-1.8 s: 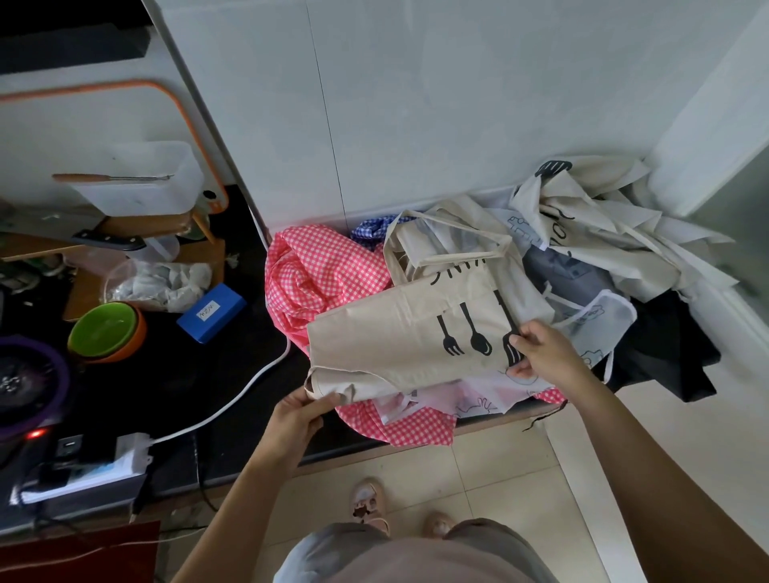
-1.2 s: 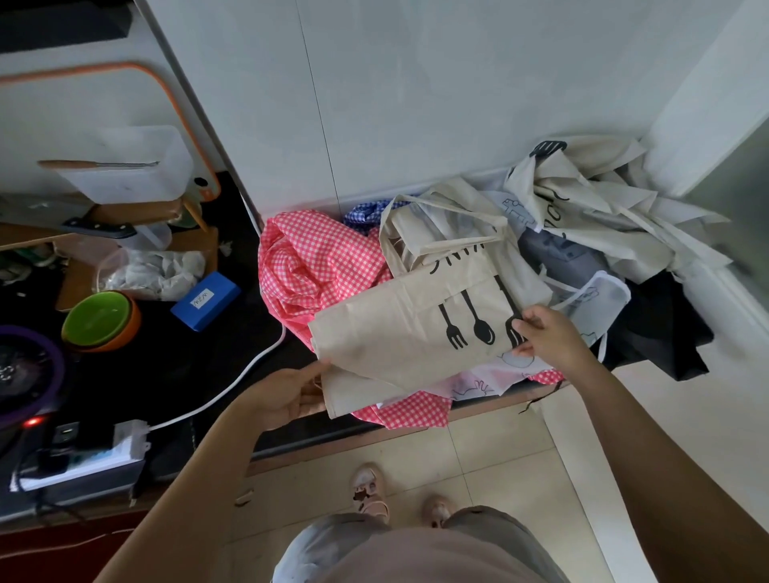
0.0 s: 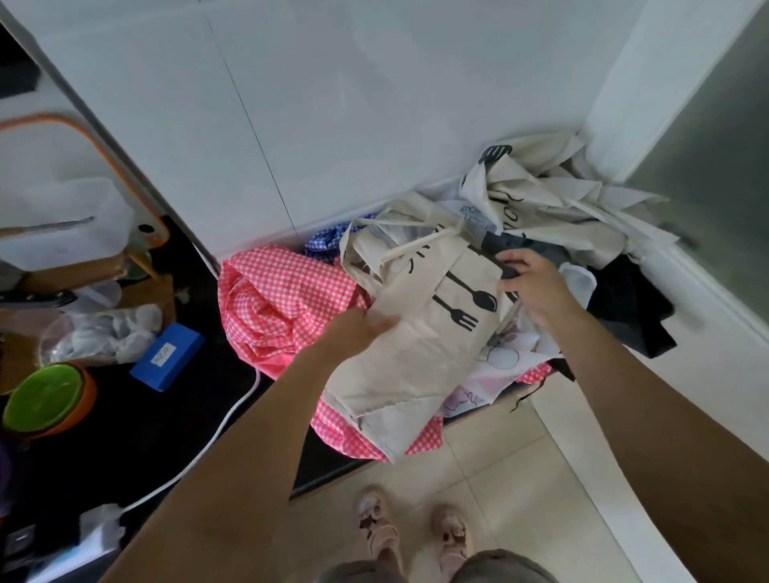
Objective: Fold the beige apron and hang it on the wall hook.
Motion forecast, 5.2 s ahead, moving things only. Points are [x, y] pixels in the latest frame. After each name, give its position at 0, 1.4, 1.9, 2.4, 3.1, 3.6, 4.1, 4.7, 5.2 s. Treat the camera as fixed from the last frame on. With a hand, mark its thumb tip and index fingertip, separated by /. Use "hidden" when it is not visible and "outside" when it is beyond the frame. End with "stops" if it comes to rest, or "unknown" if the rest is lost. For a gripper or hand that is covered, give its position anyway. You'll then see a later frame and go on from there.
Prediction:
beige apron with cutlery print: [418, 334] [458, 334] [466, 328] [462, 332] [468, 331] [458, 337] [445, 345] [435, 331] [432, 332]
left hand: [398, 317]/[378, 326] [399, 336]/[404, 343] [393, 338]/[399, 345] [374, 328]/[381, 336] [465, 393]/[468, 322] [446, 397]/[463, 338] [416, 391]/[444, 347] [416, 336]/[407, 335] [413, 319]/[401, 330]
right hand: [496, 289]/[494, 264] [488, 347]/[479, 338] [500, 336]/[493, 335] [489, 336]/[508, 329] [502, 322]/[517, 320] [483, 354]/[464, 343] [495, 393]/[468, 348] [462, 323]/[492, 343] [462, 312]/[473, 333]

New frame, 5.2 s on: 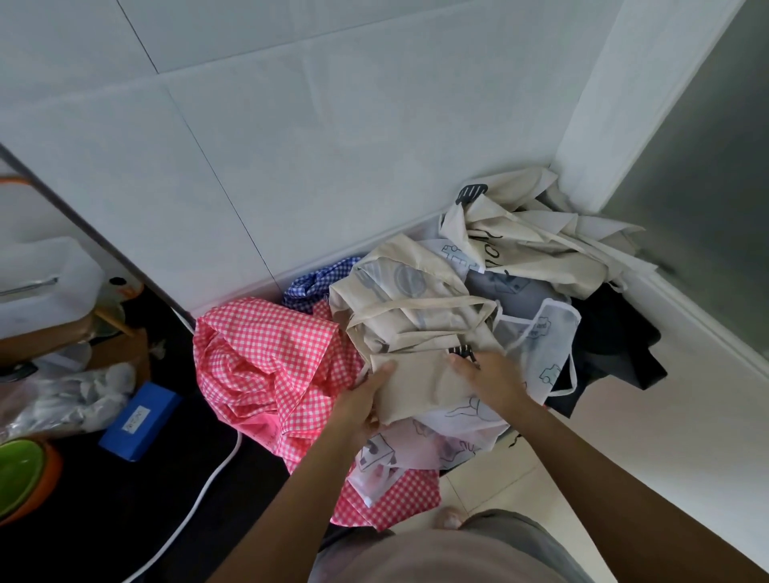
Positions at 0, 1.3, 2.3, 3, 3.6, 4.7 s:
beige apron with cutlery print: [421, 379] [443, 346] [442, 338] [428, 323] [421, 313] [381, 334]
left hand: [399, 369]/[388, 379] [443, 315]/[435, 329] [432, 303]/[446, 316] [419, 358]/[445, 337] [450, 344]/[415, 302] [383, 316]/[380, 330]
right hand: [450, 355]/[462, 375] [430, 349]/[436, 324] [467, 290]/[457, 308] [450, 351]/[431, 297] [450, 316]/[428, 286] [457, 293]/[479, 329]

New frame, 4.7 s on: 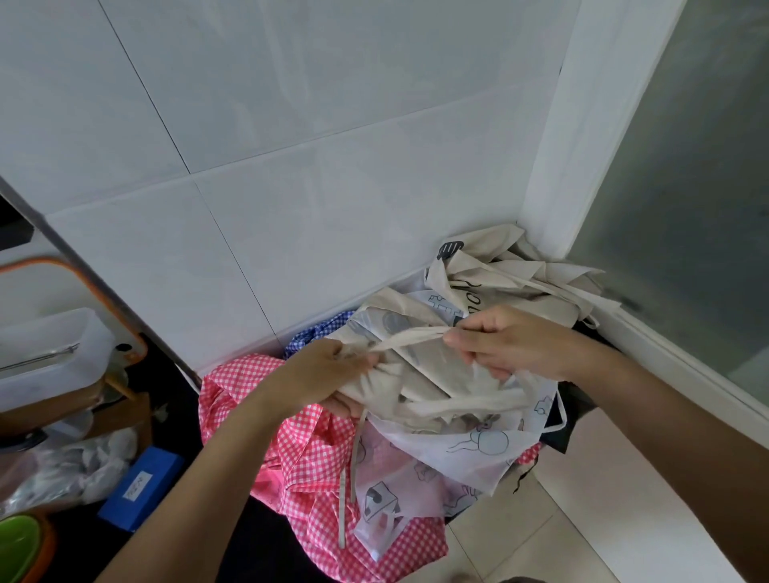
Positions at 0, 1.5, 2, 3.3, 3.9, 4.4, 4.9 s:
beige apron with cutlery print: [379, 375] [381, 279] [410, 339] [379, 301] [395, 274] [397, 327] [394, 330]
left hand: [379, 360]/[377, 373] [373, 279]/[385, 283] [435, 342]/[427, 353] [389, 320]/[365, 313] [362, 234]/[384, 243] [406, 353]/[413, 344] [384, 346]/[387, 332]
right hand: [441, 335]/[463, 364] [502, 309]/[437, 276] [464, 275]/[423, 271] [383, 272]/[371, 255] [436, 243]/[451, 172] [402, 315]/[358, 305] [448, 220]/[439, 218]

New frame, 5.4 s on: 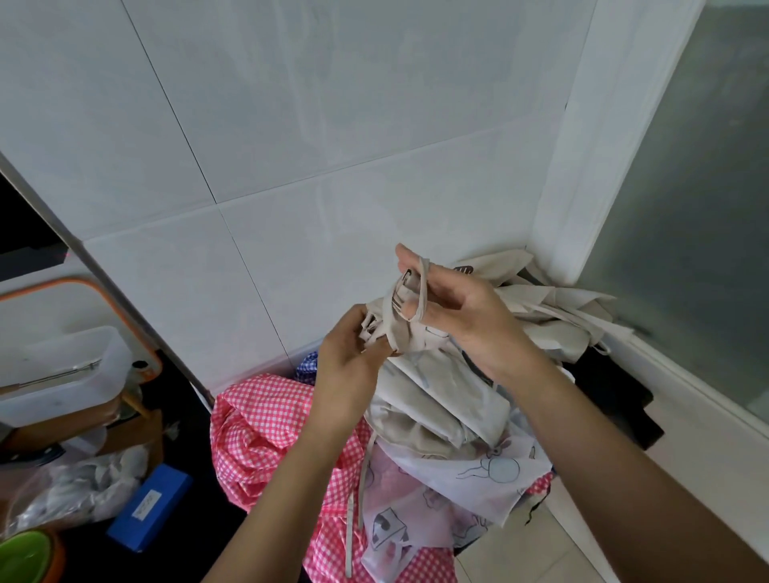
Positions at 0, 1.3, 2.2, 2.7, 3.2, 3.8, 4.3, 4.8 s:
beige apron with cutlery print: [400, 319] [411, 324] [432, 353] [420, 329] [424, 337] [414, 354] [396, 338] [399, 327]
left hand: [400, 339]/[401, 317] [409, 325]/[415, 318] [424, 326]/[459, 330] [431, 313]/[436, 317] [420, 378]/[447, 348] [411, 376]/[435, 360] [398, 290]/[421, 307] [374, 291]/[413, 297]
right hand: [401, 311]/[397, 260] [444, 290]/[442, 314] [443, 265]/[466, 289] [421, 294]/[452, 302] [437, 296]/[446, 322] [436, 318]/[454, 345] [436, 301]/[443, 304] [425, 341]/[417, 321]

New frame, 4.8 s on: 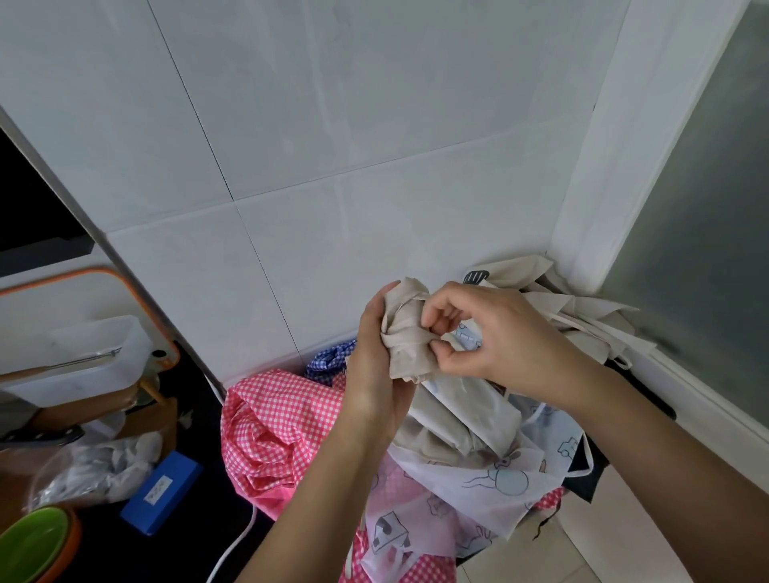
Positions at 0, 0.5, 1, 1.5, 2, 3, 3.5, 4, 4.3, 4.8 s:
beige apron with cutlery print: [407, 331] [408, 312] [403, 307] [392, 308] [370, 296] [335, 270] [310, 278] [249, 122] [209, 13] outside
left hand: [384, 294]/[424, 301] [380, 300]/[429, 282] [389, 296]/[435, 286] [398, 267]/[416, 285] [369, 245]/[406, 275] [333, 226]/[348, 246] [311, 228]/[312, 250] [276, 124]/[246, 75] [257, 9]/outside outside
right hand: [432, 347]/[425, 326] [449, 324]/[445, 318] [430, 316]/[433, 301] [420, 284]/[404, 279] [388, 302]/[401, 297] [360, 240]/[382, 231] [342, 233]/[351, 226] [248, 99]/[264, 96] outside outside

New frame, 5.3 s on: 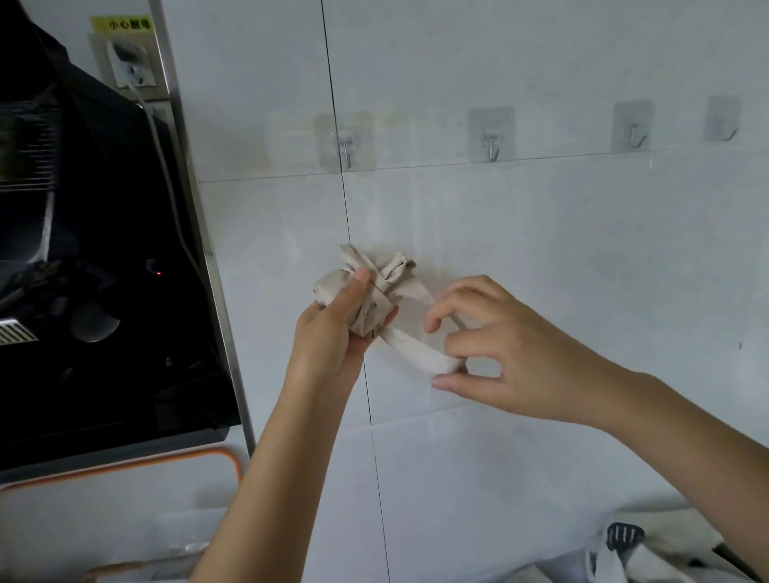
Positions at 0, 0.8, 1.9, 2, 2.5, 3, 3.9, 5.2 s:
beige apron with cutlery print: [365, 292] [424, 318] [463, 373] [464, 373] [454, 362] [407, 345] [365, 246] [368, 215]
left hand: [368, 272]/[384, 274] [430, 309]/[413, 328] [463, 349]/[447, 357] [465, 345]/[444, 358] [455, 342]/[435, 354] [434, 352]/[394, 329] [407, 251]/[368, 242] [388, 236]/[317, 186]
right hand: [430, 377]/[461, 376] [491, 328]/[475, 298] [471, 377]/[489, 394] [470, 378]/[484, 396] [470, 362]/[455, 358] [459, 349]/[449, 324] [373, 208]/[366, 218] [430, 186]/[379, 160]

